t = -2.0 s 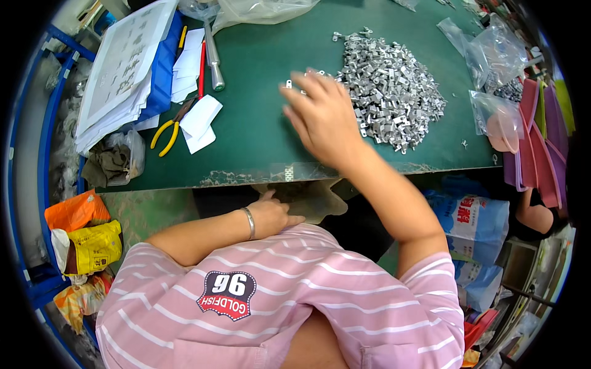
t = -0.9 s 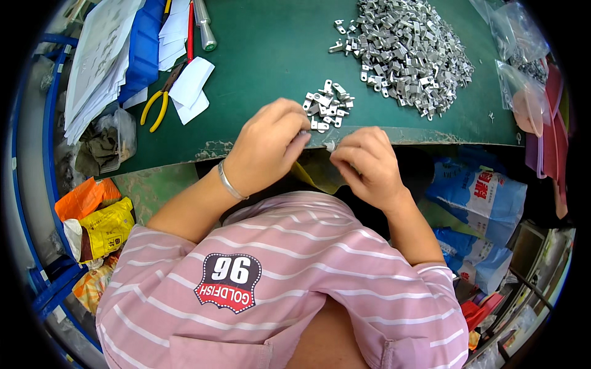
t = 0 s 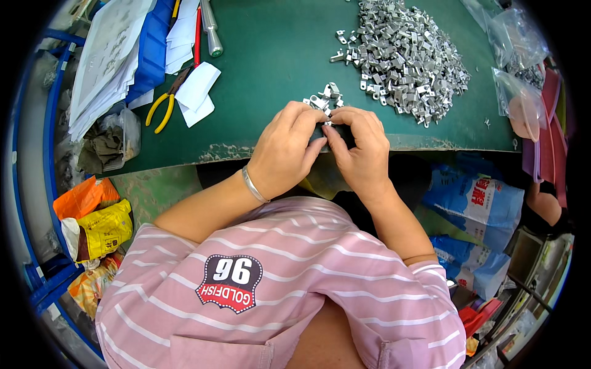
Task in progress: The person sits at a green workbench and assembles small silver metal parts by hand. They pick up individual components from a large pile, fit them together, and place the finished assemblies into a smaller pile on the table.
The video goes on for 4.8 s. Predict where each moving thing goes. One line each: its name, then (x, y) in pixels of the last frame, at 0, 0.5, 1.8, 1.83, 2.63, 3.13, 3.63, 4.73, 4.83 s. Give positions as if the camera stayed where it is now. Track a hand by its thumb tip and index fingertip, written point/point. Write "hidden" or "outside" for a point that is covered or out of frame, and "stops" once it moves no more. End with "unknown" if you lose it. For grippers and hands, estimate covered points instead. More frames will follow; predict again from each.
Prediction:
small silver bracket: hidden (323, 113) (320, 76) (320, 60) hidden hidden hidden hidden hidden
left hand: (317, 138)/(321, 115) (312, 125)/(317, 114) (305, 72)/(308, 72) (300, 50)/(304, 51) unknown
right hand: (328, 129)/(334, 118) (350, 121)/(353, 112) (342, 123)/(345, 114) (342, 124)/(344, 115) (320, 129)/(322, 114) (352, 127)/(353, 112) (348, 147)/(344, 142) (344, 132)/(337, 118) (341, 110)/(333, 91)

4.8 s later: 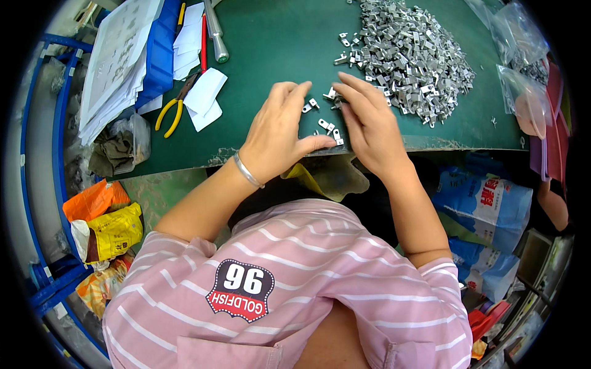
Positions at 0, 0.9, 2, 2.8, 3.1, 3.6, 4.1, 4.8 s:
bunch of small silver brackets: hidden hidden (365, 97) (322, 81) stops
left hand: (324, 139)/(314, 93) (340, 48)/(354, 32) (328, 138)/(335, 125) (314, 206)/(328, 206) (311, 206)/(332, 204) (327, 178)/(334, 164) (323, 141)/(322, 132) (302, 114)/(305, 99)
right hand: (346, 113)/(338, 94) (344, 63)/(348, 47) (387, 85)/(388, 65) (349, 166)/(343, 159) (349, 137)/(351, 124) (339, 169)/(333, 160) (350, 122)/(350, 114) (320, 119)/(319, 100)

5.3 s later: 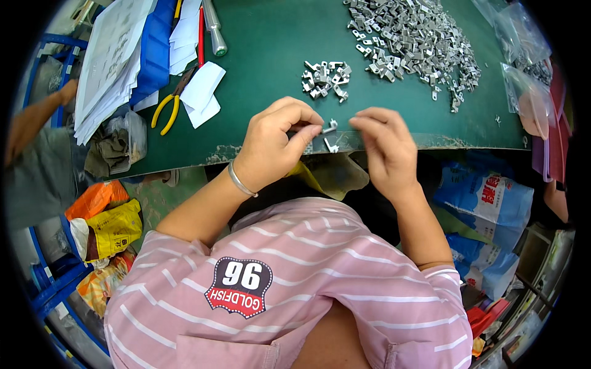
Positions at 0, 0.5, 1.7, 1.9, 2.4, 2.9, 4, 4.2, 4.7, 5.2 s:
yellow plastic scoop: (332, 175) (332, 175) (332, 175) (332, 175) (332, 175) (332, 175) (332, 175) (332, 175) (314, 178) (327, 172)
left hand: (310, 128)/(316, 120) (318, 144)/(324, 131) (312, 128)/(310, 108) (323, 142)/(317, 120) (307, 89)/(307, 79) (317, 85)/(313, 76) (319, 104)/(320, 98) (315, 186)/(328, 174) (319, 197)/(331, 191) (314, 198)/(334, 199)
right hand: (356, 139)/(351, 123) (341, 164)/(340, 155) (342, 167)/(336, 162) (336, 123)/(329, 111) (334, 103)/(325, 94) (344, 82)/(351, 80) (352, 88)/(341, 77) (381, 99)/(362, 80) (302, 151)/(299, 142) (347, 49)/(346, 33)

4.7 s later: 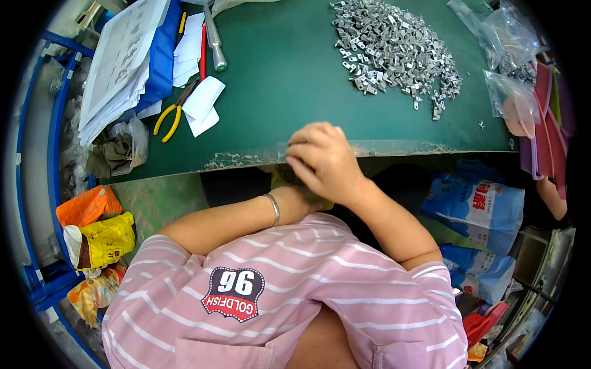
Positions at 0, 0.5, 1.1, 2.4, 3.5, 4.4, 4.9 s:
bunch of small silver brackets: hidden hidden (340, 93) (327, 116) stops
yellow plastic scoop: (305, 187) (317, 182) stops
left hand: (310, 208)/(322, 202) (305, 209)/(325, 210) (309, 209)/(325, 211) (296, 145)/(298, 141) (311, 162)/(312, 156) (321, 130)/(324, 113) (315, 83)/(316, 75)
right hand: (293, 160)/(291, 152) (335, 67)/(334, 52) (344, 114)/(346, 90) (339, 158)/(336, 147) (342, 144)/(341, 132) (340, 106)/(339, 96) (343, 88)/(342, 81)

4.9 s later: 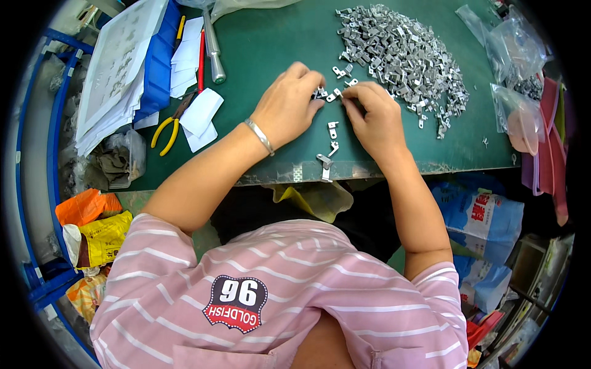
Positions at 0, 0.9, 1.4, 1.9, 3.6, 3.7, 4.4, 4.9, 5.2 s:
bunch of small silver brackets: (329, 152) (329, 152) (329, 152) (329, 152) (329, 152) (341, 134) hidden hidden hidden
bunch of small silver brackets: hidden hidden hidden hidden (366, 106) (366, 106) (366, 106) (366, 106) (349, 112)
left hand: (317, 99)/(319, 90) (318, 90)/(322, 79) (334, 76)/(337, 72) (316, 91)/(320, 86) (321, 122)/(333, 83) (322, 141)/(331, 90) (301, 206)/(311, 190) (305, 225)/(318, 221) (307, 225)/(314, 223)
right hand: (347, 104)/(346, 97) (352, 100)/(347, 89) (353, 95)/(351, 86) (359, 112)/(367, 93) (393, 122)/(388, 104) (398, 125)/(396, 109) (294, 175)/(299, 133) (338, 179)/(331, 168) (361, 117)/(351, 97)

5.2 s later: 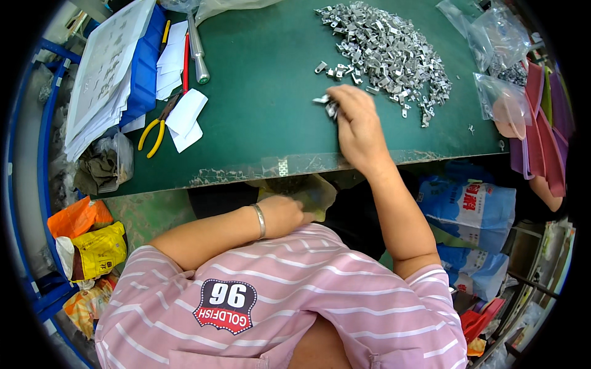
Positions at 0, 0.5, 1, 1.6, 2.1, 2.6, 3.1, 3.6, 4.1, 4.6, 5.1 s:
bunch of small silver brackets: (331, 105) (314, 117) (314, 117) (314, 117) (310, 121) (316, 140) (316, 140) hidden hidden hidden hidden
bunch of small silver brackets: hidden hidden hidden hidden hidden hidden hidden hidden hidden (375, 91) (313, 111)
yellow plastic scoop: (305, 194) (303, 190) (303, 190) (303, 190) (303, 190) (303, 190) (315, 196) (266, 191) (303, 195) stops
left hand: (297, 222)/(304, 220) (308, 148)/(310, 138) (292, 162)/(291, 146) (299, 144)/(300, 141) (293, 124)/(294, 114) (279, 125)/(284, 119) (290, 209)/(305, 196) (304, 213)/(316, 203) (290, 221)/(305, 216) (316, 82)/(329, 43) (274, 121)/(289, 88)
right hand: (343, 109)/(332, 91) (337, 142)/(335, 131) (335, 145)/(329, 133) (334, 134)/(332, 126) (324, 132)/(326, 125) (334, 102)/(334, 99) (366, 111)/(357, 101) (283, 193)/(276, 186) (439, 83)/(452, 76) (381, 95)/(404, 81) (339, 110)/(334, 86)

